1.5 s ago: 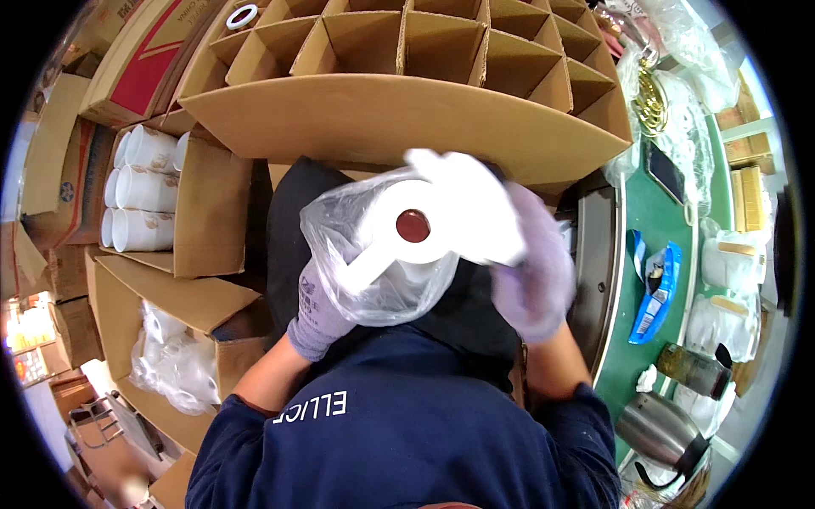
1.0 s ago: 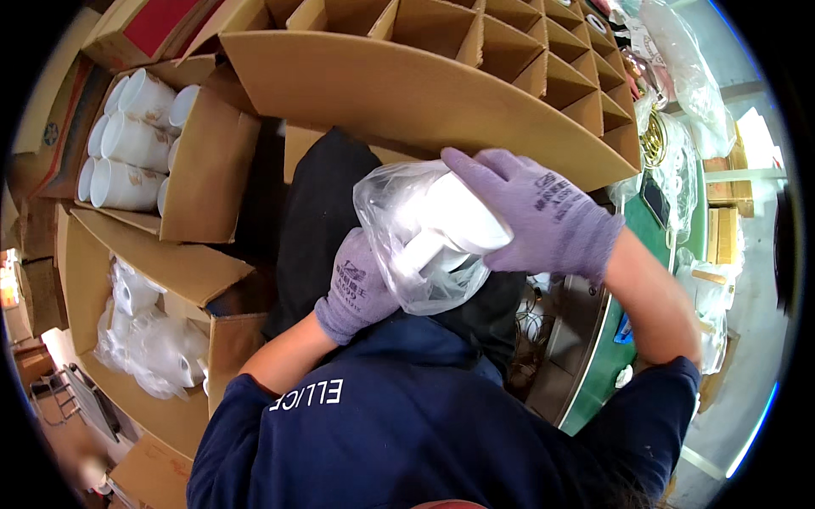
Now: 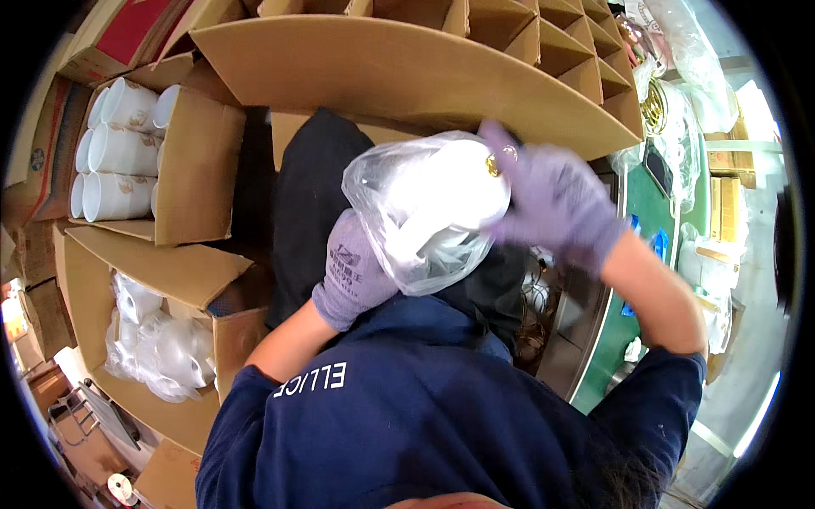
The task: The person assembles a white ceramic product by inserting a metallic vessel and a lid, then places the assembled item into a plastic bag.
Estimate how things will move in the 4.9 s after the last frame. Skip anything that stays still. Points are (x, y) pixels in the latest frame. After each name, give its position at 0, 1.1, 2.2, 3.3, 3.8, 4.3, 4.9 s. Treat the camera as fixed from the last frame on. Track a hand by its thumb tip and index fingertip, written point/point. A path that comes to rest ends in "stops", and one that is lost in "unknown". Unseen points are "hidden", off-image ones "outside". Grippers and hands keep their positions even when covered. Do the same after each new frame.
white thermos jug with handle: (423, 214) (609, 296) hidden hidden hidden hidden hidden
white lid with gold lever: (471, 181) (655, 259) hidden hidden hidden hidden hidden
clear plastic bag: (410, 223) (605, 307) hidden hidden hidden hidden hidden
white jug base shell with floral print: hidden hidden (93, 187) outside outside stops
white jug top with handle: hidden hidden hidden (188, 410) (246, 365) (152, 354) (460, 229)
left hand: (422, 250)/(434, 218) (596, 340)/(606, 219) (123, 164)/(115, 165) (76, 289)/(56, 286) (232, 372)/(225, 373) (116, 369)/(108, 353) (425, 248)/(445, 209)
right hand: (475, 305)/(457, 204) (634, 298)/(657, 252) (584, 48)/(583, 29) outside outside (378, 272)/(345, 199) (550, 164)/(552, 156)

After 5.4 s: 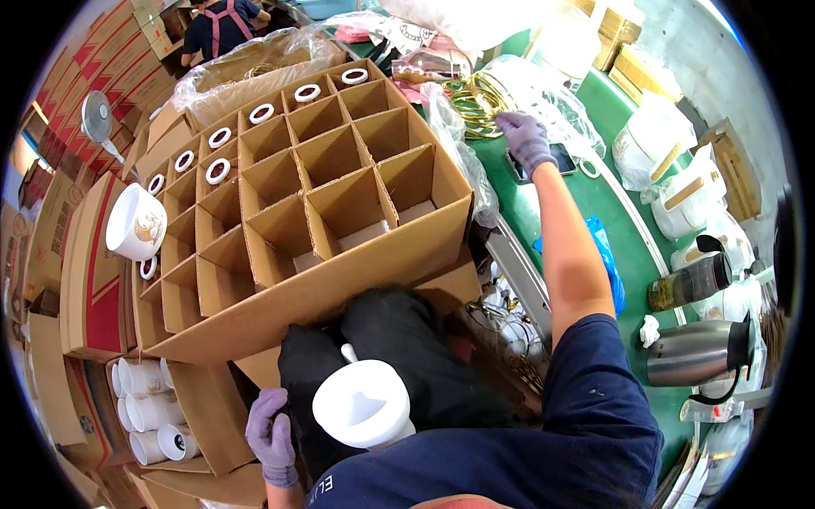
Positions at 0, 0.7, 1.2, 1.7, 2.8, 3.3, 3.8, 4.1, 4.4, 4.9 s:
white jug top with handle: (363, 402) (363, 402) (363, 402) (373, 413) (369, 411) (369, 411) (369, 411) (369, 411) (395, 426) (414, 406)
gold trim ring: hidden (524, 65) (364, 399) (376, 414) (373, 418) (373, 418) (373, 418) (373, 418) (398, 439) hidden
shiny metallic flask liner: (218, 172) (218, 172) hidden hidden (226, 169) (216, 366) (335, 302) (336, 346) (416, 362) (406, 403)
left hand: (284, 421)/(282, 400) (290, 418)/(283, 399) (332, 432)/(337, 404) (377, 458)/(329, 428) (277, 396)/(257, 371) (298, 373)/(146, 318) (243, 406)/(157, 337) (272, 407)/(237, 323) (384, 466)/(335, 416) (418, 446)/(321, 362)
right hand: (494, 122)/(494, 119) (534, 97)/(527, 93) (404, 404)/(383, 401) (417, 426)/(406, 412) (221, 177)/(226, 165) (251, 425)/(145, 302) (403, 293)/(368, 259) (396, 318)/(362, 271) (462, 360)/(427, 296) (504, 356)/(472, 338)

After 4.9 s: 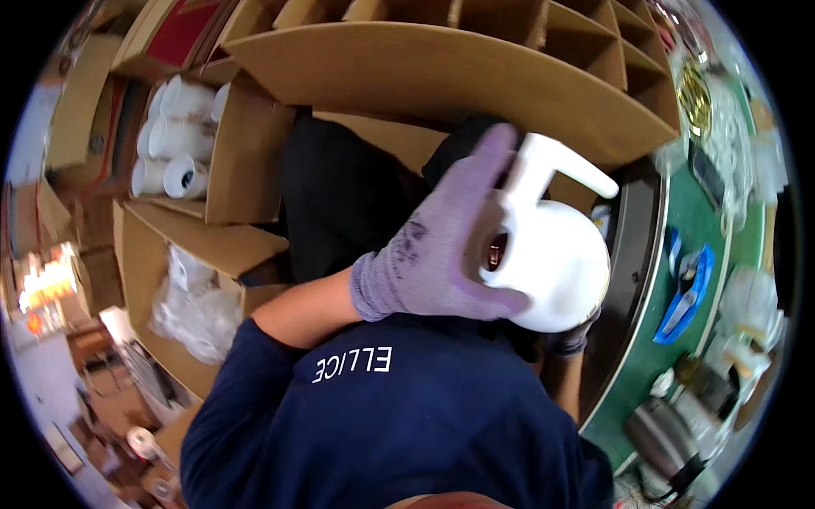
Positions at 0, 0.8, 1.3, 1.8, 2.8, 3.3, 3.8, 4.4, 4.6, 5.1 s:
white jug base shell with floral print: hidden hidden hidden hidden (289, 5) (253, 128) (344, 88) (473, 82) (469, 121) (441, 208)
white jug top with handle: (545, 258) (517, 226) (492, 198) (445, 249) (437, 275) (437, 275) (437, 275) (437, 275) (437, 275) (428, 296)
gold trim ring: hidden hidden hidden (480, 240) (436, 286) stops
shiny metallic flask liner: (497, 252) (514, 236) (524, 227) (522, 230) (457, 203) (450, 229) (441, 228) (450, 204) (450, 204) hidden
left hand: (512, 307)/(496, 133) (504, 277)/(456, 103) (494, 255)/(414, 87) (413, 241)/(419, 214) outside (240, 173)/(215, 144) (303, 131)/(271, 88) (410, 98)/(380, 37) (383, 146)/(381, 40) (399, 208)/(401, 126)
right hand: (594, 282)/(570, 243) (606, 256)/(589, 221) (618, 245)/(605, 211) (551, 231)/(557, 176) (461, 223)/(483, 158) (474, 235)/(431, 183) (425, 229)/(410, 192) (595, 106)/(533, 82) (567, 125)/(524, 84) (504, 221)/(508, 151)

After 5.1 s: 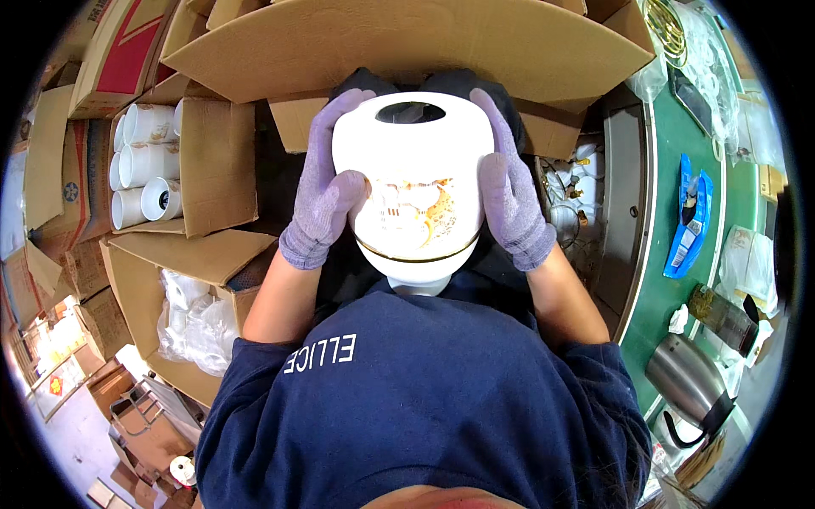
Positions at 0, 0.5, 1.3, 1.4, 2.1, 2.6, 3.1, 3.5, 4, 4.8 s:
white jug base shell with floral print: (413, 172) (420, 178) (414, 182) (418, 158) (429, 195) (424, 243) (446, 253) (406, 143) (409, 178) (385, 151)
white jug top with handle: (416, 267) (442, 261) (450, 261) (437, 259) (434, 266) (435, 136) (331, 173) (396, 238) (393, 142) (327, 194)
gold trim ring: (416, 260) (448, 246) (448, 248) (426, 247) (443, 261) (426, 235) (413, 214) (404, 201) hidden hidden
shiny metallic flask liner: hidden hidden hidden hidden hidden hidden hidden hidden (403, 130) (331, 182)
left hand: (363, 179)/(355, 95) (403, 167)/(384, 105) (357, 149)/(373, 89) (323, 102)/(354, 73) (402, 189)/(420, 129) (406, 127)/(418, 90) (344, 178)/(342, 155) (323, 239)/(354, 211) (356, 182)/(346, 161) (324, 221)/(310, 196)
right hand: (482, 172)/(475, 100) (465, 120)/(437, 110) (420, 179)/(420, 110) (399, 174)/(404, 95) (496, 143)/(476, 116) (475, 268)/(436, 233) (484, 281)/(483, 236) (671, 102)/(675, 93) (548, 135)/(545, 122) (575, 146)/(586, 153)

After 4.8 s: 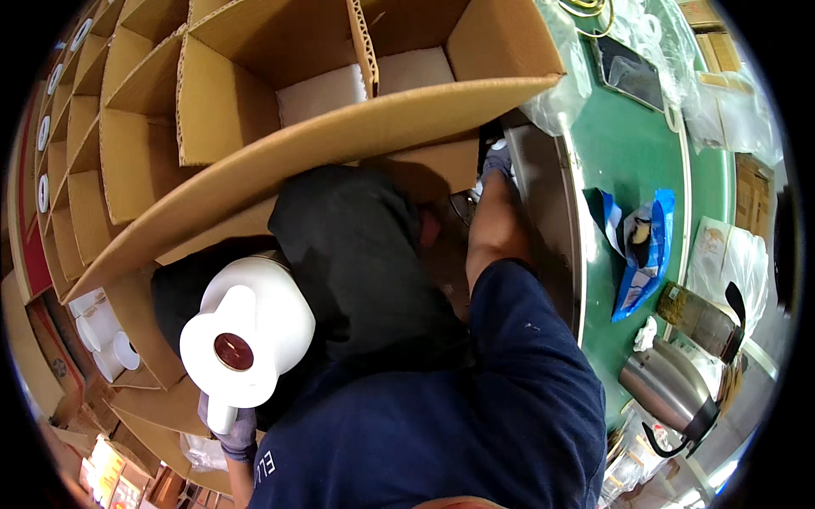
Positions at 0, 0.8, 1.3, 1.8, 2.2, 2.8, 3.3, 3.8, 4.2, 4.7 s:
white jug base shell with floral print: (265, 295) (239, 346) (232, 346) (227, 344) (228, 340) (200, 356) (246, 393) stops
white jug top with handle: (242, 344) (279, 324) (282, 327) (275, 326) (277, 320) (263, 395) (315, 419) stops
gold trim ring: hidden hidden (234, 338) (232, 334) (232, 330) (248, 386) (286, 422) stops
white lid with gold lever: hidden (247, 390) (255, 404) (269, 365) (282, 335) hidden hidden hidden hidden hidden
clear plastic bag: hidden hidden hidden hidden hidden (234, 498) (177, 459) hidden hidden (81, 344)
left hand: (244, 390)/(224, 373) (278, 392)/(264, 379) (289, 393)/(272, 380) (293, 393)/(272, 384) (287, 386)/(269, 372) (297, 461)/(288, 455) (187, 453)/(176, 442) unknown
right hand: (490, 142)/(506, 142) (325, 403)/(224, 404) (316, 426)/(214, 393) (313, 381)/(224, 346) (309, 388)/(214, 323) (375, 420)/(348, 401) (275, 462)/(209, 419) unknown

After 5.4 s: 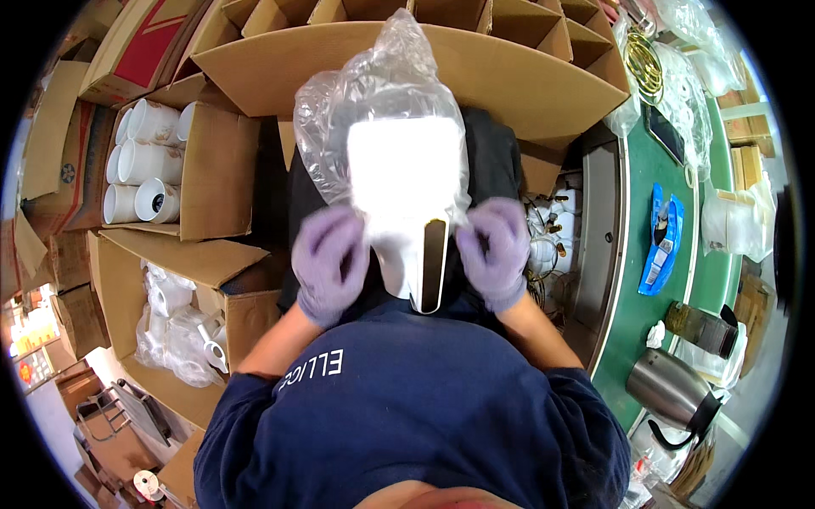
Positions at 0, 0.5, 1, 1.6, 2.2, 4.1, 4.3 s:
white jug base shell with floral print: (405, 165) (396, 143) (432, 154) (440, 127) (719, 181) hidden hidden
white jug top with handle: (410, 257) (426, 256) (429, 247) (533, 130) (737, 173) hidden hidden
clear plastic bag: (379, 121) (373, 114) (442, 175) (593, 194) (729, 175) hidden hidden
ice cream in blue wrapper: (661, 244) (661, 244) (661, 244) (661, 244) (661, 244) (566, 186) (552, 188)
left hand: (362, 238)/(365, 222) (444, 188)/(436, 175) (378, 328)/(388, 320) (280, 247)/(303, 177) (272, 146)/(271, 127) (549, 189)/(563, 154) (543, 181)/(539, 164)
right hand: (467, 221)/(470, 216) (455, 200)/(459, 170) (455, 324)/(450, 307) (534, 141)/(549, 129) (732, 174)/(734, 194) (570, 205)/(571, 162) (538, 197)/(548, 170)

